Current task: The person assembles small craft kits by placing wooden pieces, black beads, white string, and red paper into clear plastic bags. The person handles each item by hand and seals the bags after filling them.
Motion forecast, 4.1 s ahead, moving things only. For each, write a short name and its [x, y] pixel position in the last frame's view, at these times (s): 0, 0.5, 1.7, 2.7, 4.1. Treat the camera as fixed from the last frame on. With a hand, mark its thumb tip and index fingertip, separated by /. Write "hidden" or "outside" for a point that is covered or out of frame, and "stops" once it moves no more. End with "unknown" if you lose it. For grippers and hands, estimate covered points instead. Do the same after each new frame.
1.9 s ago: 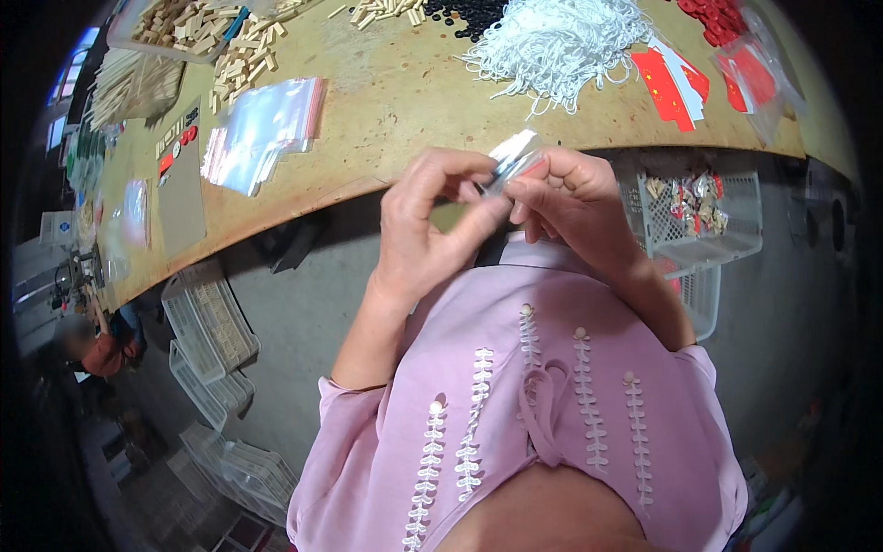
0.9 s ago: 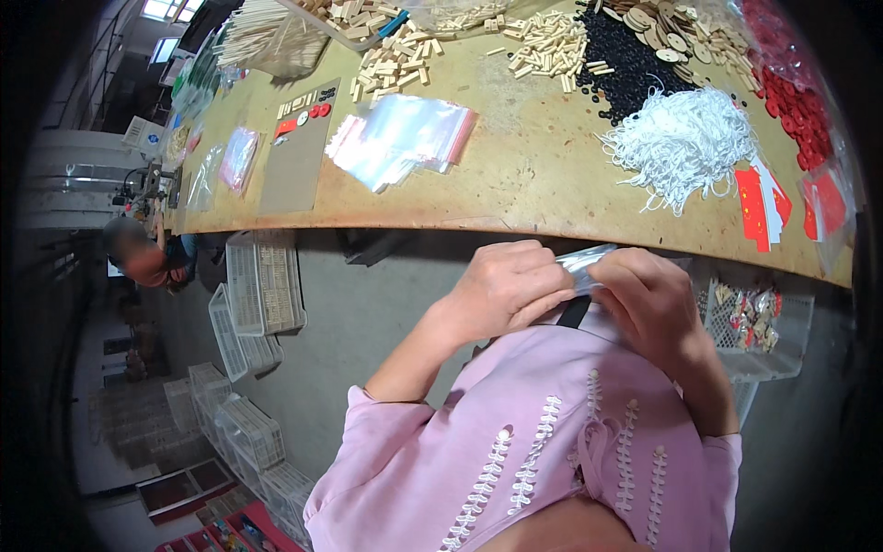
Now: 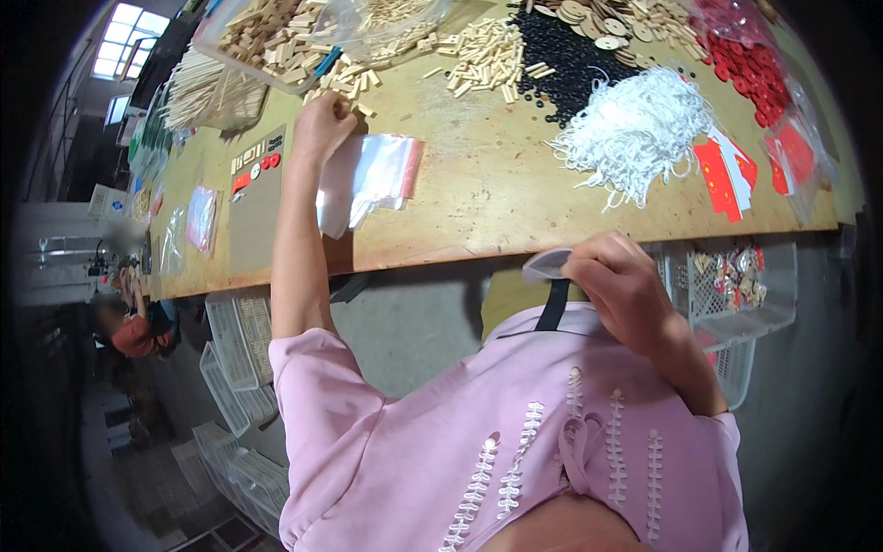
small clear zip bag: [549, 264] [566, 244] [569, 251] [578, 252] [592, 239]
small wooden blocks: [339, 110] [531, 243] hidden hidden hidden
thin wooden pegs: hidden hidden [416, 45] [578, 237] hidden
left hand: [354, 112]/[347, 104] [552, 245]/[557, 221] [416, 51]/[409, 41] [576, 240]/[585, 212] [600, 180]/[598, 168]
right hand: [586, 283]/[578, 275] [571, 274]/[555, 256] [601, 279]/[596, 267] [586, 282]/[571, 264] [615, 263]/[610, 252]

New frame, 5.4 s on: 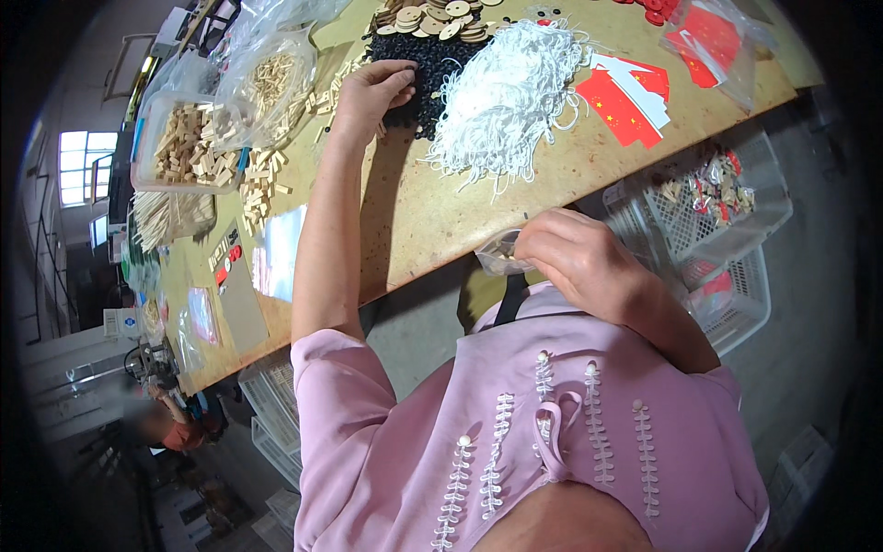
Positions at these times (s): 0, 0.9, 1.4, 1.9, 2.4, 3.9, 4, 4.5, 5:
small clear zip bag: [502, 254] [499, 251] [499, 284] [496, 284] [497, 236] [484, 246] [483, 246] [483, 246] [537, 217]
handful of black beads: [410, 86] [430, 185] [453, 221] [453, 224] [421, 152] [440, 238] [440, 240] hidden hidden
left hand: [409, 71]/[413, 66] [383, 167]/[407, 125] [378, 200]/[447, 144] [383, 203]/[447, 149] [370, 139]/[408, 98] [379, 206]/[432, 167] [375, 210]/[437, 168] [374, 239]/[471, 208] [450, 53]/[448, 39]
right hand: [533, 262]/[527, 255] [530, 260]/[500, 241] [509, 267]/[457, 238] [506, 269]/[455, 240] [474, 185]/[435, 144] [497, 270]/[491, 257] [492, 273]/[486, 259] [493, 283]/[484, 259] [573, 239]/[558, 226]

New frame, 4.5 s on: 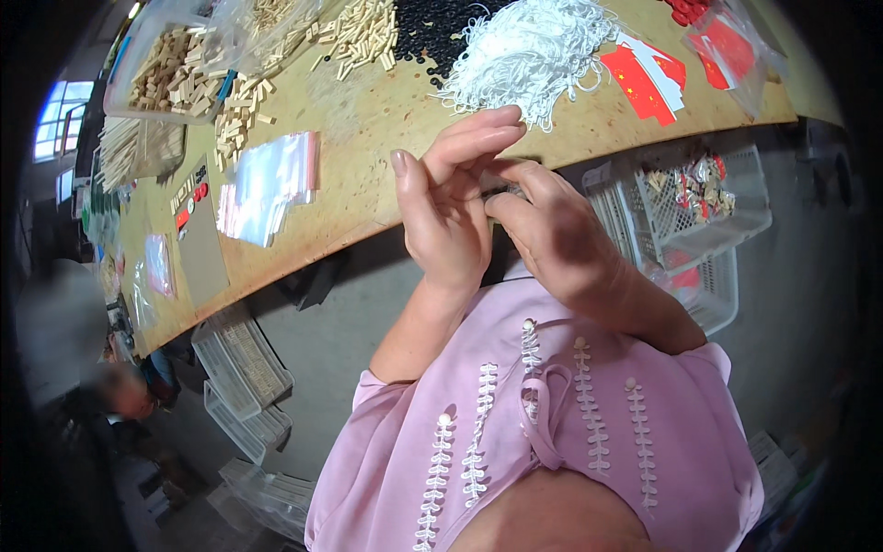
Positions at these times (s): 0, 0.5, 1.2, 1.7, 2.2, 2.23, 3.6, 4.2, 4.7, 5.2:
small clear zip bag: [497, 188] [554, 167] [612, 138] [628, 139] [633, 136] [632, 136] [619, 143] [624, 144] [627, 149] [630, 160]
left hand: [385, 158]/[504, 137] outside [593, 74]/[593, 65] outside outside outside outside outside outside outside
right hand: [504, 228]/[496, 202] [586, 195]/[575, 179] [632, 159]/[633, 144] [647, 168]/[648, 162] [653, 162]/[652, 156] [653, 161]/[652, 156] [637, 168]/[638, 161] [643, 167]/[643, 162] [645, 174]/[645, 169] [646, 183]/[647, 176]

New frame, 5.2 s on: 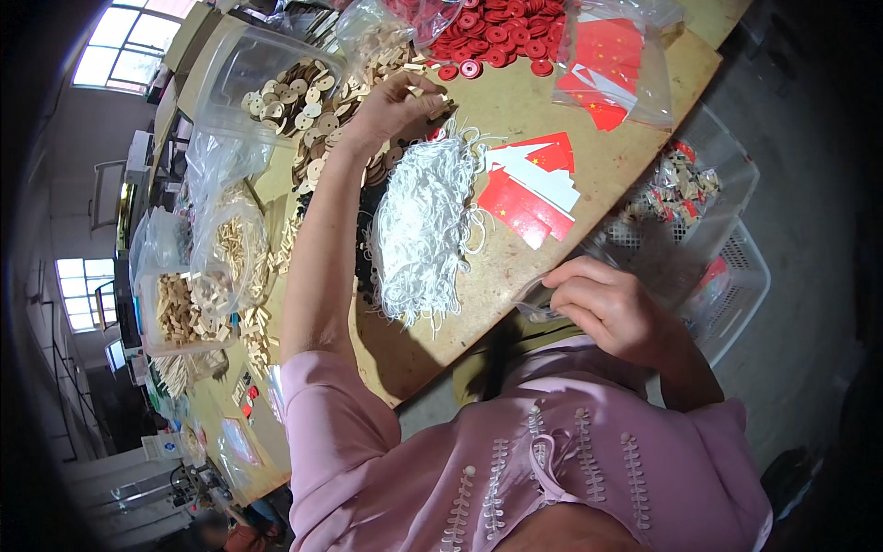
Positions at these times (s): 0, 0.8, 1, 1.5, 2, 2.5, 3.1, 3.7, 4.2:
small clear zip bag: [537, 298] [533, 299] [516, 318] [489, 346] [470, 353] [506, 320] [547, 292] [554, 298] [508, 329]
bunch of wooden sticks: [439, 105] [520, 279] [503, 306] [489, 342] [468, 340] [516, 318] [556, 290] [563, 290] hidden
red plastic wheels: hidden hidden hidden hidden hidden hidden [479, 74] [444, 75] [493, 295]
left hand: [436, 95]/[435, 92] [513, 312]/[515, 275] [492, 325]/[496, 295] [467, 347]/[460, 316] [393, 309]/[454, 317] [474, 145]/[480, 131] [479, 89]/[466, 75] [479, 121]/[459, 106] [518, 313]/[505, 292]
right hand: [562, 310]/[559, 304] [557, 315]/[552, 309] [539, 332]/[531, 326] [513, 359]/[506, 355] [497, 365]/[490, 360] [536, 333]/[530, 327] [568, 310]/[567, 302] [575, 306]/[577, 300] [532, 334]/[525, 328]

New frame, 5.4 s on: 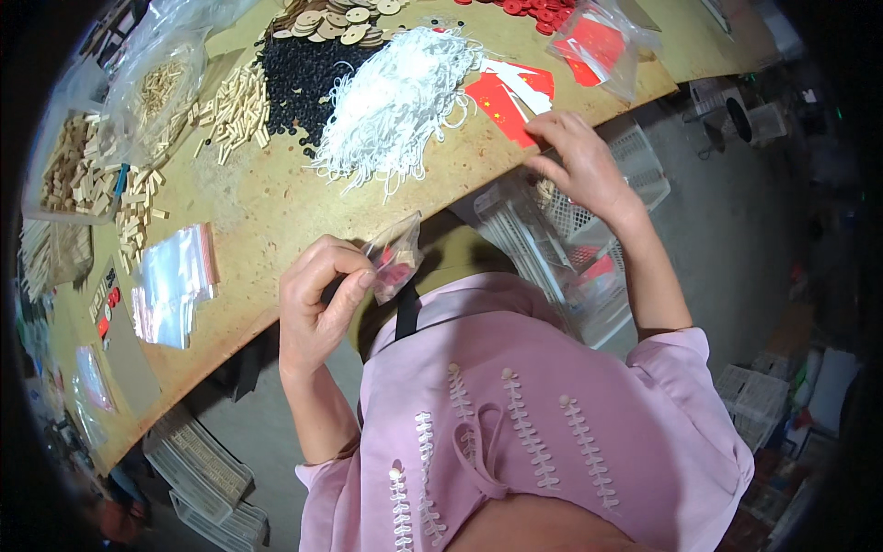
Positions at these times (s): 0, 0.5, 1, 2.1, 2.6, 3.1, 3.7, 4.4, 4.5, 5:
small clear zip bag: [393, 258] [399, 259] [397, 250] [398, 278] [402, 274] [375, 257] [371, 264] [410, 260] [423, 259] [442, 256]
red plastic wheels: [393, 273] [401, 270] [392, 252] hidden hidden [376, 262] hidden hidden hidden hidden
red paper flag: hidden [527, 138] [558, 93] [420, 241] [412, 235] [371, 219] [376, 252] [414, 253] [427, 253] [447, 252]
left hand: [374, 271]/[364, 275] [381, 269]/[373, 271] [391, 275]/[379, 273] [384, 238]/[406, 257] [393, 248]/[400, 262] [352, 256]/[347, 253] [355, 249]/[346, 246] [395, 269]/[393, 264] [366, 207]/[363, 199] [358, 105]/[358, 99]
right hand: [534, 159]/[534, 127] [529, 158]/[529, 149] [573, 92]/[574, 83] [463, 212]/[440, 207] [457, 212]/[437, 208] [377, 176]/[361, 176] [375, 231]/[380, 226] [438, 264]/[434, 259] [449, 262]/[448, 258] [464, 259]/[463, 259]

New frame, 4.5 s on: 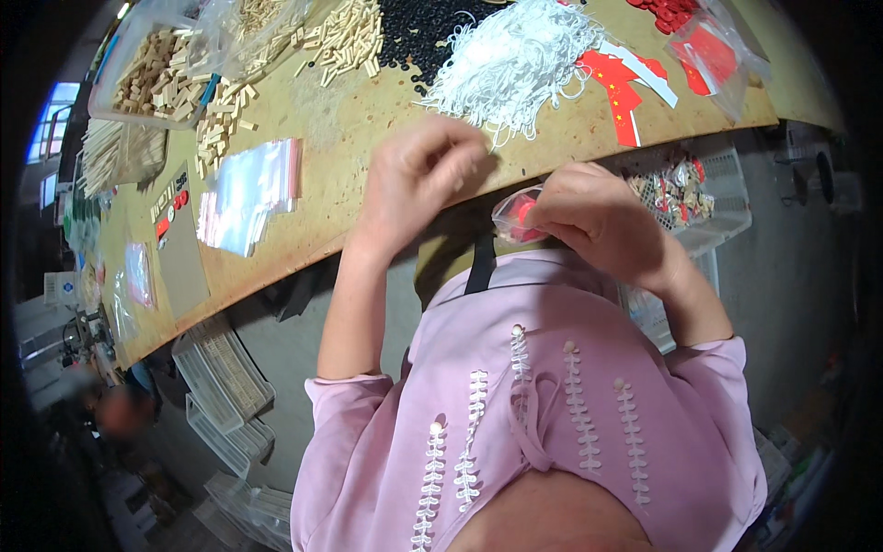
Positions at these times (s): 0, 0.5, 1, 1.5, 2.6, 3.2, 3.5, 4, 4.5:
small clear zip bag: [519, 217] [536, 219] [530, 226] [503, 224] [473, 235] [480, 240] [492, 242] [669, 176] hidden
red paper flag: [524, 211] [542, 217] [537, 224] [506, 224] [478, 233] [481, 247] hidden hidden hidden
piece of white string: hidden [481, 53] [366, 104] [386, 156] [473, 235] hidden hidden hidden hidden
left hand: [473, 153]/[471, 145] [479, 55]/[478, 49] [323, 101]/[330, 90] [378, 159]/[372, 158] [473, 276]/[440, 204] [438, 233]/[448, 226] [489, 228]/[484, 229] [312, 174]/[299, 184] [266, 167]/[267, 173]
right hand: [543, 226]/[544, 221] [556, 228]/[556, 227] [555, 236]/[555, 236] [530, 238]/[534, 234] [500, 247]/[500, 245] [510, 216]/[502, 207] [510, 216]/[499, 212] [691, 161]/[687, 153] [611, 145]/[599, 143]

